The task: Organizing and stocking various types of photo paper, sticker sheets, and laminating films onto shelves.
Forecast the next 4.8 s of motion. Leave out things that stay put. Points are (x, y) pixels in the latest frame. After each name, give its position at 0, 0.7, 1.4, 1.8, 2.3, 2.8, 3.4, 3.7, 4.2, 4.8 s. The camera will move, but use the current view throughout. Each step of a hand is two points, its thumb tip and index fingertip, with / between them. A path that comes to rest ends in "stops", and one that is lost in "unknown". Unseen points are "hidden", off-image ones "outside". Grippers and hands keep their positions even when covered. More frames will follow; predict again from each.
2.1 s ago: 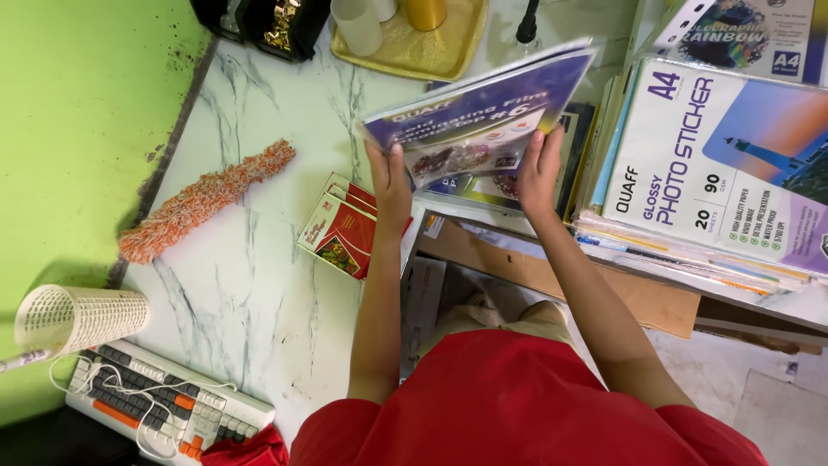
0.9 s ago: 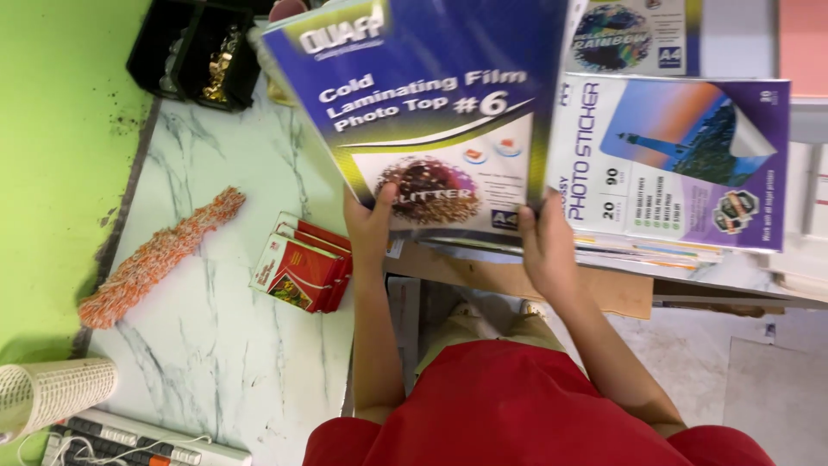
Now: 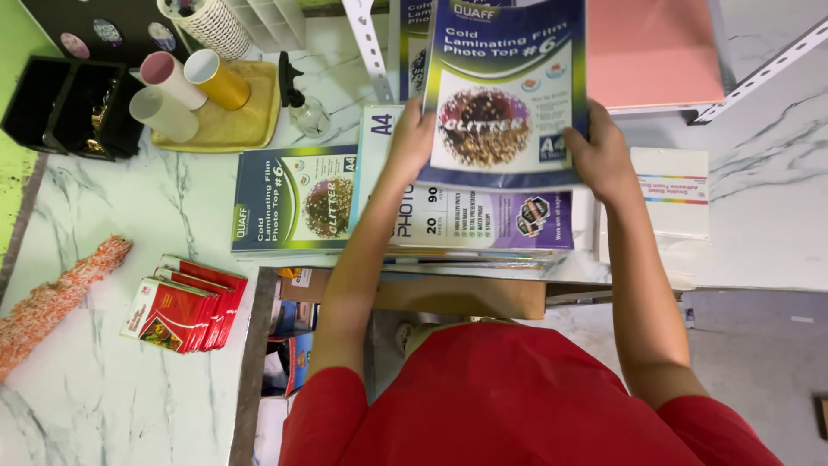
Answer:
blue glitter laminating film packs: (505, 88) (483, 6) (476, 13) (475, 13) (476, 15) (474, 71) stops
left hand: (431, 110)/(430, 100) (429, 11)/(417, 16) (436, 60)/(408, 35) (445, 59)/(425, 55) (448, 57)/(422, 46) (470, 88)/(463, 68) (312, 251)/(319, 240) (305, 268)/(303, 258) (294, 258)/(275, 253) (295, 259)/(270, 256)
right hand: (567, 129)/(573, 101) (537, 24)/outside (524, 66)/(534, 48) (529, 65)/(530, 59) (528, 59)/(535, 61) (501, 116)/(501, 84) (328, 285)/(311, 255) (320, 261)/(302, 231) (315, 254)/(310, 233) (313, 253)/(309, 236)

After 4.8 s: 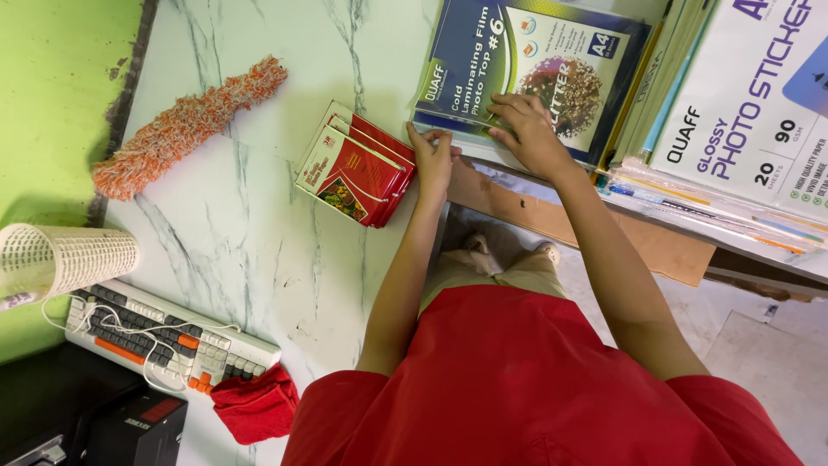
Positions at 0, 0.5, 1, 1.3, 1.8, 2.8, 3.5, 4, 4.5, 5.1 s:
blue glitter laminating film packs: (532, 78) (532, 78) (539, 78) (533, 77) (467, 66) (506, 40) (707, 39) outside outside outside
left hand: (447, 134)/(408, 122) (439, 127)/(417, 114) (452, 107)/(434, 88) (500, 99)/(482, 88) (431, 110)/(438, 109) (440, 111)/(438, 103) (606, 111)/(603, 105) outside outside outside
right hand: (490, 134)/(489, 109) (489, 139)/(488, 111) (489, 136)/(488, 99) (493, 129)/(489, 94) (535, 44)/(561, 3) (543, 85)/(554, 72) outside outside outside outside

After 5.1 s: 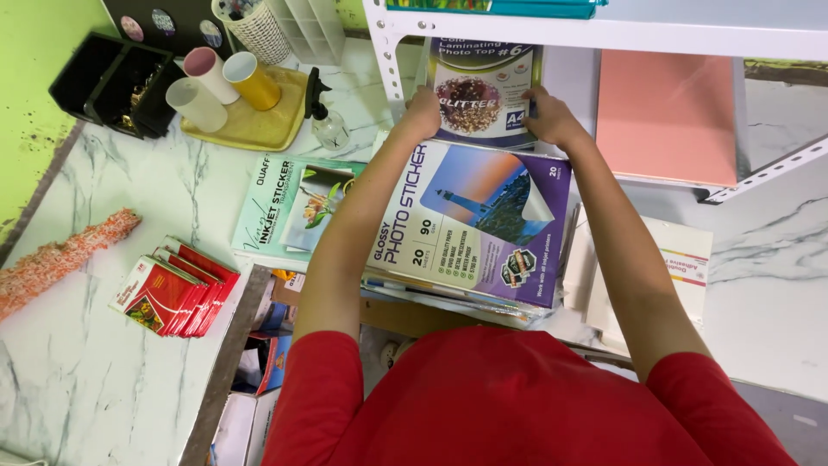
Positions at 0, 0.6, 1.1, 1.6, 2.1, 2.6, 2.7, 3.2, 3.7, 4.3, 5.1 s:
blue glitter laminating film packs: (483, 80) (483, 75) (482, 82) (462, 148) stops
green vinyl inkjet sticker packs: (305, 207) (305, 207) (305, 207) (305, 207) (305, 207) (305, 207) (305, 207) (301, 231) (304, 227) (307, 227) (286, 230)
left hand: (431, 116)/(416, 87) (431, 121)/(429, 113) (434, 114)/(435, 105) (384, 243)/(392, 224) (292, 290)/(295, 279) (280, 292)/(288, 282) (280, 290)/(289, 280) (271, 278)/(280, 266) (264, 268)/(281, 262) (256, 261)/(280, 255) (279, 239)/(282, 231)
right hand: (524, 124)/(528, 95) (526, 138)/(533, 101) (518, 139)/(533, 100) (403, 294)/(394, 248) (290, 334)/(275, 307) (299, 274)/(292, 246) (297, 270)/(290, 247) (286, 259)/(288, 246) (285, 267)/(288, 250) (287, 266)/(290, 249) (278, 266)/(269, 243)

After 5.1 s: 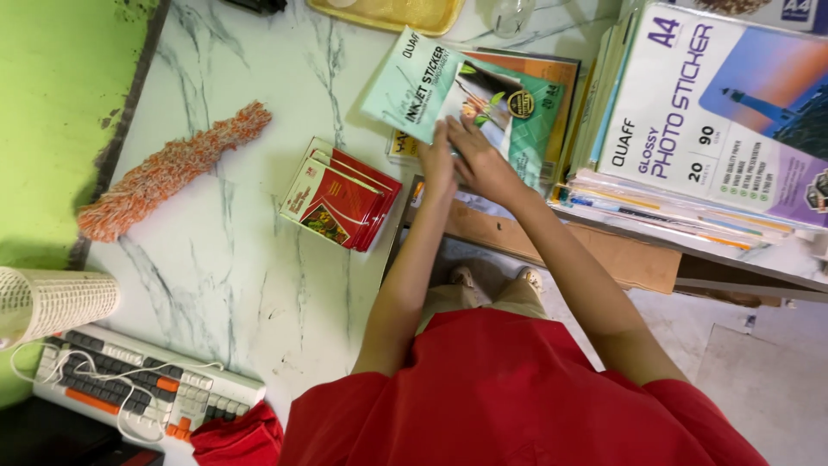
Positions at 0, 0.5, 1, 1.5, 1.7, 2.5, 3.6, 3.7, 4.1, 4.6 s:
green vinyl inkjet sticker packs: (468, 110) (455, 93) (478, 97) (423, 80) (443, 90) (768, 93) outside outside outside outside
left hand: (444, 123)/(437, 115) (411, 128)/(412, 115) (429, 146)/(420, 132) (408, 126)/(398, 128) (424, 136)/(416, 135) (651, 100)/(647, 85) outside outside outside outside
right hand: (456, 155)/(449, 126) (509, 65)/(514, 46) (518, 101)/(521, 86) (512, 119)/(518, 123) (553, 130)/(565, 125) outside outside outside outside outside

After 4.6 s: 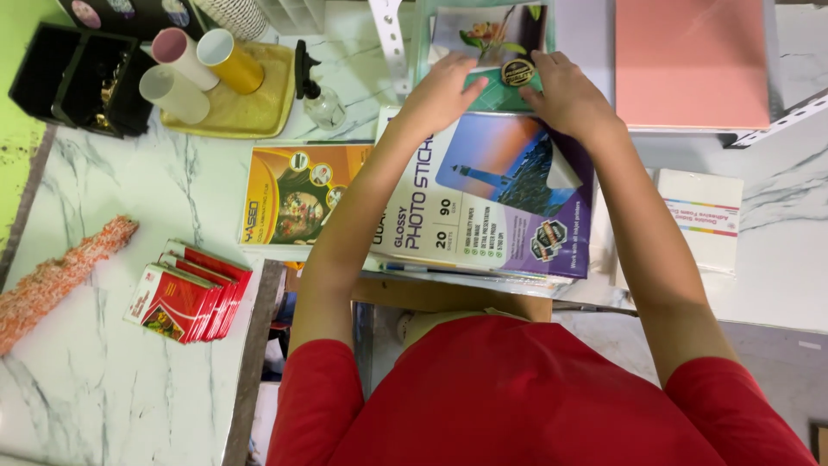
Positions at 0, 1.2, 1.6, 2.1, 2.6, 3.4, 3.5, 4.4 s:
left hand: (482, 82)/(469, 62) (301, 241)/(277, 228) (285, 231)/(277, 224) (262, 224)/(280, 230) (255, 220)/(275, 221) (296, 241)/(289, 231) (304, 244)/(295, 233) (379, 225)/(386, 203)
right hand: (522, 94)/(535, 55) (315, 260)/(307, 230) (313, 254)/(309, 230) (323, 254)/(320, 237) (314, 243)/(316, 238) (310, 259)/(306, 241) (307, 267)/(301, 244) (458, 280)/(470, 236)

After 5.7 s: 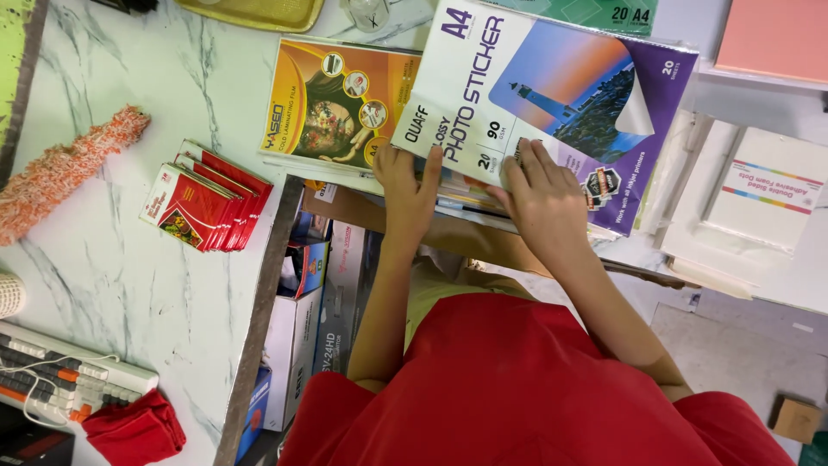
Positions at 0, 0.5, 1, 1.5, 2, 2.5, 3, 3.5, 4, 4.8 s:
white and purple glossy photo sticker pack: (543, 114) (419, 101) (294, 138) (340, 120) stops
blue and orange matte photo paper pack: hidden (535, 117) (535, 117) (535, 117) (550, 120) (508, 134) (505, 88) (508, 39) (518, 68) (537, 108)
left hand: (430, 153)/(425, 146) (339, 153)/(343, 139) (299, 184)/(287, 174) (344, 166)/(338, 162) (390, 159)/(395, 146) (448, 180)/(439, 156) (416, 163)/(405, 136) (473, 171)/(469, 147) (455, 186)/(446, 144) (450, 215)/(448, 186)
right hand: (490, 189)/(511, 166) (470, 207)/(442, 177) (460, 204)/(460, 149) (465, 202)/(465, 155) (489, 153)/(488, 127) (449, 198)/(448, 154) (631, 110)/(648, 82) (621, 117)/(633, 97) (613, 180)/(653, 97) (631, 185)/(620, 168)

